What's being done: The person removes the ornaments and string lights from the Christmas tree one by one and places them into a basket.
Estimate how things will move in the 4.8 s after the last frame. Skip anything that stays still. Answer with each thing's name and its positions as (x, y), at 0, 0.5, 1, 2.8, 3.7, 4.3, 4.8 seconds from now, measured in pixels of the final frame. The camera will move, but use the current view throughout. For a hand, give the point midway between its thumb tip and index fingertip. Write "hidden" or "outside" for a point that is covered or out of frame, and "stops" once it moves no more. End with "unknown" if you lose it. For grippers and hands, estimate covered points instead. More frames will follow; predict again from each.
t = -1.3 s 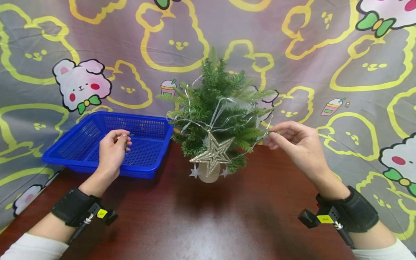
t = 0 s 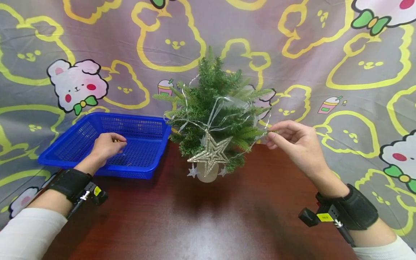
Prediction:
left hand: (125, 142) (130, 148) (130, 156) (131, 160) (144, 132) (169, 124) (194, 127)

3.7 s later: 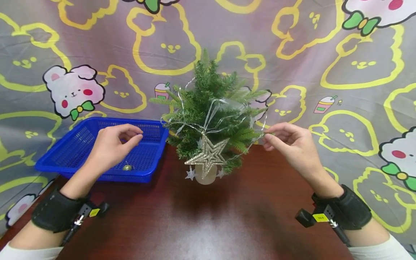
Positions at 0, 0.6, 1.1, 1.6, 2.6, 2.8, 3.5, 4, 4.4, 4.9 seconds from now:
left hand: (141, 135) (166, 127) (191, 129) (204, 127) (208, 129) (208, 129) (208, 125) (210, 122) (210, 120) (208, 116)

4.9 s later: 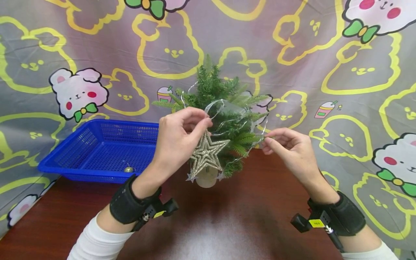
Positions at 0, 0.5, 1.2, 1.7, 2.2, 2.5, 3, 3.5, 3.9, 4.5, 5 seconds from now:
gold glitter star ornament: (207, 152) (208, 150) (210, 144) (209, 144) (203, 143) (193, 141) (176, 138) (155, 131) (142, 131) (135, 132) (132, 131)
left hand: (210, 120) (212, 115) (214, 111) (213, 110) (204, 110) (193, 108) (170, 103) (141, 97) (123, 96) (117, 102) (112, 104)

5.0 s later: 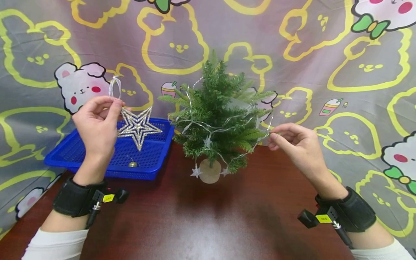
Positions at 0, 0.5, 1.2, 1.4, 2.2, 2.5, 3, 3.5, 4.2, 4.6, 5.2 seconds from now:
gold glitter star ornament: (138, 126) (134, 131) (133, 137) (134, 140) (137, 149) (137, 152) (139, 156) (139, 157) stops
left hand: (118, 99) (115, 110) (115, 120) (117, 124) (126, 135) (128, 137) (129, 142) (129, 145) (126, 151) (124, 150) (132, 139)

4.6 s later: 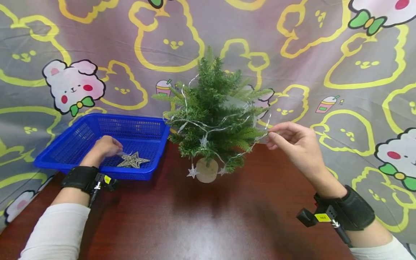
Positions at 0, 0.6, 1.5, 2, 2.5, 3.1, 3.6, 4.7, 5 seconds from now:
left hand: (119, 150) (126, 139) (172, 159) (193, 171) (200, 172) (195, 169) (190, 160) (176, 149) (171, 142)
right hand: (270, 134) (270, 134) (270, 135) (271, 135) (280, 129) (261, 135) (255, 143) (251, 148) (251, 151)

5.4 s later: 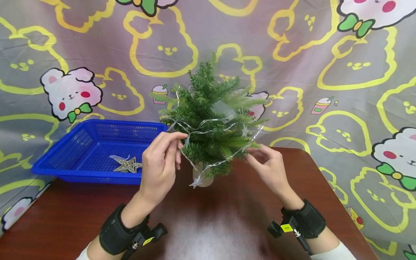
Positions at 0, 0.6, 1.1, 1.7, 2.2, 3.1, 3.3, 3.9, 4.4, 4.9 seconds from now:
left hand: (180, 138) (202, 156) (204, 169) (199, 151) (200, 147) (200, 153) (203, 152) (207, 150) (201, 145) (207, 154)
right hand: (246, 154) (245, 154) (246, 154) (244, 157) (241, 159) (250, 155) (265, 143) (269, 131) (267, 137) (264, 146)

